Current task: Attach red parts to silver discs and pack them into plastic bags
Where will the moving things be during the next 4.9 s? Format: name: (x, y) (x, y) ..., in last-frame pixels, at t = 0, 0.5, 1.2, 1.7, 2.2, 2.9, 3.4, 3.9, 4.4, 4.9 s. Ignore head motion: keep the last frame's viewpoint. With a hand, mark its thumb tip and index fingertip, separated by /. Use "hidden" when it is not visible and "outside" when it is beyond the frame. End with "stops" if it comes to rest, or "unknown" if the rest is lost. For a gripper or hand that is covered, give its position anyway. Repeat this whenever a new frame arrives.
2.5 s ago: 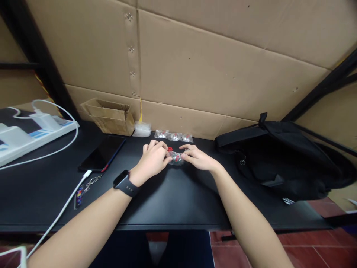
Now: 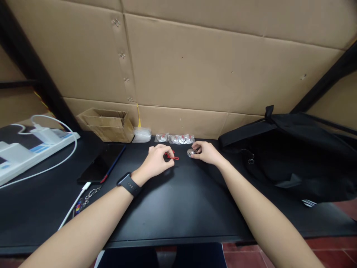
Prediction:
silver disc: (191, 153) (184, 146) (175, 151) (175, 150) (177, 151) (177, 157) (183, 172) stops
small red part: (175, 158) (173, 150) (169, 151) (171, 151) (173, 152) (181, 163) (186, 170) stops
left hand: (172, 160)/(172, 160) (174, 150)/(176, 151) (172, 151)/(175, 150) (173, 150)/(175, 151) (174, 151)/(175, 151) (177, 158)/(177, 154) (168, 161)/(172, 159) (167, 160)/(171, 160) (168, 161)/(168, 160) (170, 154)/(170, 157)
right hand: (191, 157)/(192, 149) (183, 154)/(186, 142) (175, 160)/(178, 143) (175, 160)/(182, 147) (179, 152)/(178, 153) (183, 157)/(182, 158) (189, 158)/(187, 156) (191, 156)/(187, 148) (193, 154)/(189, 151) (188, 153)/(187, 145)

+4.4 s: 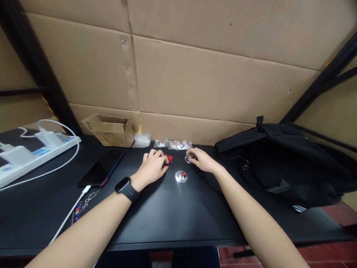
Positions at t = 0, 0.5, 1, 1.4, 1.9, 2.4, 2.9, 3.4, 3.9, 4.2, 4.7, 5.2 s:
silver disc: (181, 176) (181, 176) (181, 176) (181, 176) (181, 176) (181, 176) (181, 176) (181, 176) (181, 176) (181, 176) (178, 175) (175, 158)
silver disc: (189, 159) (186, 154) (182, 154) (177, 156) (176, 156) (173, 156) (175, 156) (175, 156) (173, 161) (173, 161) (171, 165) (172, 158)
left hand: (167, 166)/(167, 165) (169, 159)/(168, 162) (172, 159)/(172, 157) (171, 156)/(172, 152) (173, 157)/(173, 152) (171, 156)/(171, 152) (172, 156)/(170, 155) (172, 156)/(171, 155) (177, 161)/(176, 150) (177, 164)/(178, 158) (171, 163)/(172, 166) (171, 154)/(171, 156)
right hand: (190, 159)/(187, 156) (185, 159)/(185, 151) (182, 161)/(182, 152) (177, 165)/(179, 153) (176, 165)/(178, 151) (173, 166)/(177, 152) (175, 160)/(177, 157) (177, 161)/(176, 159) (179, 162)/(179, 164) (180, 161)/(179, 162) (182, 177)/(182, 176) (177, 158)/(177, 159)

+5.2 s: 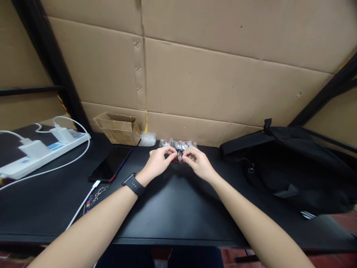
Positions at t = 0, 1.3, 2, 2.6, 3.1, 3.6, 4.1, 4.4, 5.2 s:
silver disc: (181, 157) (190, 150) (195, 150) (200, 181) (204, 187) (199, 179) (197, 177) (195, 172) hidden
small red part: hidden (195, 151) (199, 151) (204, 174) (207, 183) (202, 177) hidden hidden hidden
silver disc: (178, 157) (188, 150) (193, 149) (198, 181) hidden hidden hidden hidden hidden
small red part: (175, 158) (184, 150) (189, 151) hidden hidden hidden hidden hidden hidden
clear plastic bag: hidden hidden (183, 177) (184, 174) (190, 176) (190, 172) (190, 171) (190, 170) (191, 178)
left hand: (177, 154)/(177, 155) (147, 146)/(149, 142) (186, 184)/(188, 175) (189, 208)/(196, 194) (189, 213)/(199, 193) (194, 208)/(201, 193) (193, 207)/(200, 192) (190, 204)/(198, 191) (189, 179)/(193, 173)
right hand: (183, 157)/(183, 159) (188, 157)/(187, 143) (192, 156)/(193, 138) (202, 190)/(200, 180) (209, 198)/(208, 188) (204, 189)/(205, 183) (200, 184)/(196, 175) (197, 180)/(192, 169) (192, 170)/(190, 165)

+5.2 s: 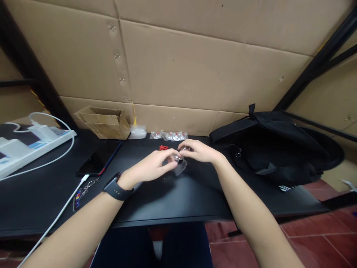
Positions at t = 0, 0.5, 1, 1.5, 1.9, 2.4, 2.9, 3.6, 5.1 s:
clear plastic bag: (179, 165) (180, 165) (177, 158) (177, 157) (176, 158) (176, 158) (176, 153) (172, 146) (180, 135)
left hand: (176, 165)/(181, 160) (175, 164)/(176, 162) (174, 156)/(174, 159) (171, 159)/(168, 165) (170, 160)/(170, 160) (171, 160)/(171, 159) (171, 156)/(171, 155) (166, 148)/(166, 150) (163, 149)/(164, 151)
right hand: (180, 158)/(178, 153) (186, 166)/(183, 161) (182, 158)/(183, 158) (182, 157)/(188, 161) (181, 159)/(178, 154) (180, 160)/(177, 159) (178, 148)/(179, 152) (175, 147)/(176, 150) (185, 154)/(182, 144)

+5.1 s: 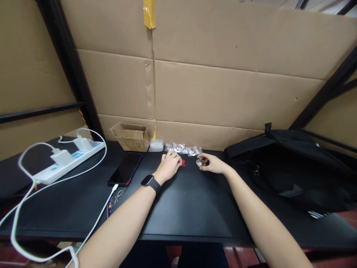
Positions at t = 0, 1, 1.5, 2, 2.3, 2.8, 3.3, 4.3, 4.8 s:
silver disc: (200, 162) (188, 159) (185, 160) (187, 159) (189, 159) (190, 168) (191, 178) stops
small red part: hidden (183, 163) (182, 161) (185, 160) (186, 159) (190, 169) (194, 178) stops
silver disc: hidden hidden hidden hidden hidden hidden (200, 162) (191, 159) (188, 159)
left hand: (181, 163)/(181, 165) (182, 159)/(183, 160) (183, 159)/(185, 161) (184, 159)/(185, 160) (186, 159)/(186, 159) (190, 172)/(190, 171) (180, 164)/(182, 160) (185, 162)/(185, 161) (185, 161)/(186, 160)
right hand: (201, 169)/(198, 159) (189, 167)/(188, 154) (186, 168)/(186, 155) (188, 160)/(187, 162) (190, 161)/(190, 166) (194, 162)/(193, 164) (201, 167)/(198, 161) (192, 167)/(192, 152) (189, 168)/(189, 155)

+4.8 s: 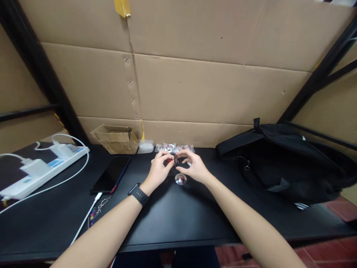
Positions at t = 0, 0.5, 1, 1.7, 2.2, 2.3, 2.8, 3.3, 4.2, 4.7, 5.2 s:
silver disc: (181, 179) (181, 179) (181, 179) (181, 179) (181, 179) (181, 179) (181, 179) (180, 178) (177, 168) (176, 169) (180, 163)
small red part: (183, 178) (183, 178) (183, 178) (183, 178) (183, 178) (183, 178) (183, 178) hidden hidden (180, 168) (184, 163)
silver disc: (176, 159) (175, 161) (175, 160) (174, 162) (173, 168) (172, 170) (170, 176) (172, 169) (175, 167) (175, 169) (179, 162)
small red part: (171, 160) (170, 161) (170, 160) (171, 163) (176, 165) (176, 163) (173, 165) (170, 167) hidden hidden (175, 164)
left hand: (174, 161)/(175, 160) (173, 162)/(175, 161) (174, 161)/(175, 161) (172, 157)/(176, 154) (177, 166)/(178, 167) (176, 168)/(176, 169) (171, 172)/(172, 175) (170, 169)/(170, 172) (174, 166)/(175, 168) (174, 168)/(175, 169) (153, 159)/(153, 154)
right hand: (178, 168)/(177, 155) (175, 169)/(177, 160) (177, 162)/(177, 161) (179, 163)/(179, 163) (180, 161)/(180, 163) (182, 160)/(182, 161) (190, 174)/(183, 168) (184, 174)/(183, 177) (176, 165)/(172, 161) (176, 175)/(173, 165) (179, 168)/(177, 159)

